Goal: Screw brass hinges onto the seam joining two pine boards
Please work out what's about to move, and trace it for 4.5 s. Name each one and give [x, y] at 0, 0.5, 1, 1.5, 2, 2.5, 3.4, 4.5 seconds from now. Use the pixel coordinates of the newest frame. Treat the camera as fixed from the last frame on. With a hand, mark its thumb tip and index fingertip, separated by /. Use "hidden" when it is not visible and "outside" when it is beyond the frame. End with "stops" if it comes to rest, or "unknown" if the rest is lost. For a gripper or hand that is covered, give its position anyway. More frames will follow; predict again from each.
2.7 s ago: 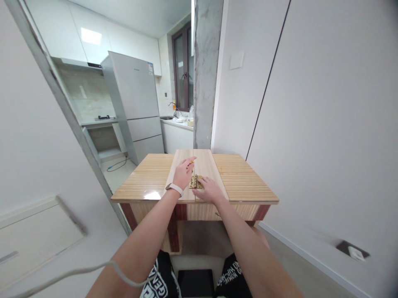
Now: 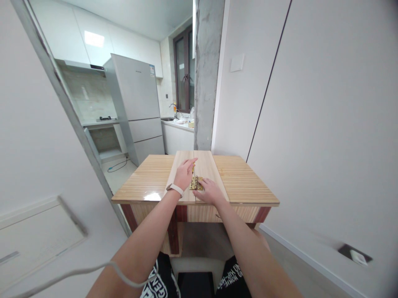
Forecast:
yellow and black screwdriver: [193, 169] [193, 167] [191, 166] [192, 166] [192, 165] [188, 161] hidden [183, 172]
left hand: [193, 164]/[198, 158] [193, 164]/[197, 158] [195, 165]/[197, 159] [193, 165]/[197, 159] [194, 166]/[197, 158] [193, 162]/[192, 154] [191, 186]/[193, 186] [186, 172]/[186, 172]

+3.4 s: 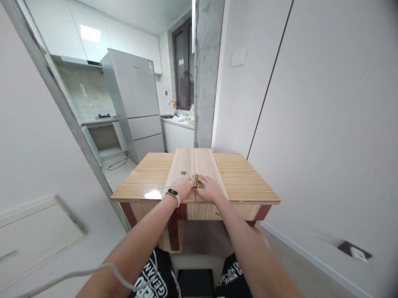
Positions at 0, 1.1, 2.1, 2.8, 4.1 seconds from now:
yellow and black screwdriver: hidden [183, 171] [197, 169] [197, 169] hidden
left hand: [191, 185]/[193, 184] [186, 170]/[185, 170] [199, 161]/[200, 161] [200, 163]/[201, 162] [200, 195]/[193, 180]
right hand: [194, 190]/[197, 179] [195, 190]/[198, 179] [195, 190]/[198, 180] [195, 190]/[198, 180] [195, 155]/[194, 165]

